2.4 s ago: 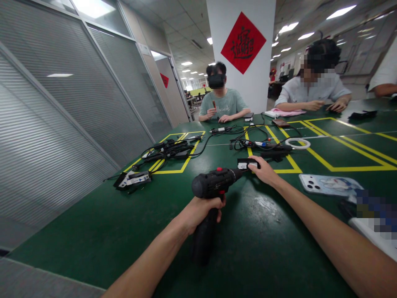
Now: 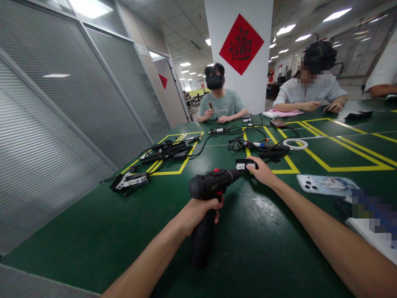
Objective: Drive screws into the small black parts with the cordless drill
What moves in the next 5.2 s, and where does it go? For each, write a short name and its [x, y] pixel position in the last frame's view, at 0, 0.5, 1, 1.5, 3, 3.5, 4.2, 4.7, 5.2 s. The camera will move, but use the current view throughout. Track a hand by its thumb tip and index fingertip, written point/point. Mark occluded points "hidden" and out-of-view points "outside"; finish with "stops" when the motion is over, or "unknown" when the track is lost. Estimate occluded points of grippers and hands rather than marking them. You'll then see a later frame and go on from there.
black cordless drill: [207, 196] [207, 197] [206, 196] [207, 197] [208, 196] [209, 195] [213, 195] [216, 203] [237, 227]
left hand: [221, 207]/[224, 205] [222, 207]/[225, 205] [221, 206]/[224, 204] [221, 206]/[225, 205] [220, 206]/[225, 203] [220, 205]/[226, 203] [224, 207]/[228, 199] [222, 217]/[229, 208] [233, 237]/[237, 218]

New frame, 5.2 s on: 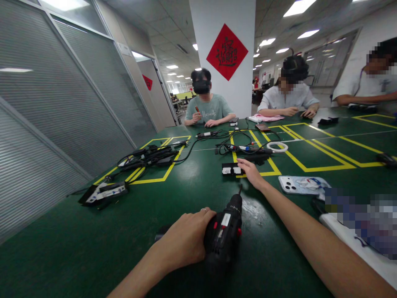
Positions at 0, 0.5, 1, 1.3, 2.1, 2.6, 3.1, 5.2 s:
small black plastic housing: [231, 169] [231, 169] [230, 171] [230, 172] [228, 171] [227, 172] [224, 172] [84, 240]
white plastic insert: [231, 171] [231, 171] [230, 174] [231, 174] [228, 174] [227, 174] [228, 159] hidden
left hand: [216, 247]/[222, 226] [209, 271]/[225, 219] [229, 185]/[231, 168] [232, 186]/[231, 166] [225, 177]/[225, 165] [228, 180]/[228, 165] [225, 178]/[223, 169] unknown
right hand: [239, 164]/[236, 159] [239, 167]/[236, 162] [238, 167]/[234, 165] [237, 167]/[233, 164] [242, 153]/[238, 151] [233, 159]/[229, 163] [236, 162]/[235, 162] [246, 163]/[244, 170]

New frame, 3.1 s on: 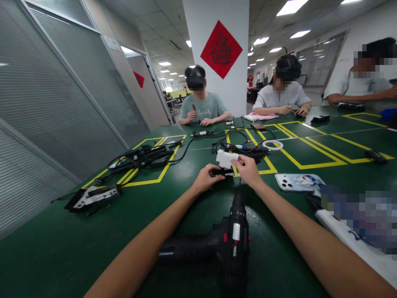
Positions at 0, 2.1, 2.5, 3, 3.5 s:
small black plastic housing: [222, 172] [73, 250] [73, 250] [73, 250] hidden
white plastic insert: [226, 159] hidden hidden hidden [57, 247]
right hand: [234, 162]/[232, 161] [244, 162]/[242, 170] [237, 167]/[238, 173] [241, 166]/[238, 169] [239, 165]/[235, 156]

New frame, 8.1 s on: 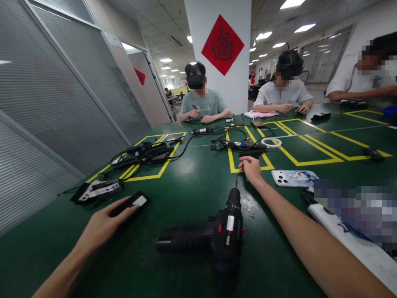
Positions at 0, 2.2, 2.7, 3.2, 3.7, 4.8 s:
black cordless drill: [217, 233] [217, 233] [221, 235] [206, 206] [169, 185] [182, 191]
small black plastic housing: [128, 206] [219, 166] [219, 166] [219, 166] [219, 166] [224, 163]
white plastic insert: [136, 204] [219, 168] [219, 168] [219, 169] [219, 169] [223, 164]
right hand: [244, 162]/[239, 159] [238, 162]/[236, 156] [237, 161]/[236, 155] [234, 160]/[233, 154] [225, 173]/[219, 162] [223, 165]/[224, 156]

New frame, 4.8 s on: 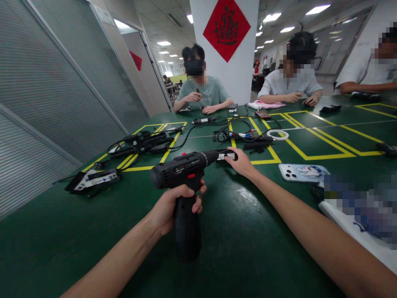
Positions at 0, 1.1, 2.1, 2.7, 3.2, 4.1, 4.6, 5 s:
black cordless drill: [183, 184] [185, 188] [187, 188] [188, 188] stops
left hand: [194, 193]/[203, 184] [198, 197]/[207, 188] stops

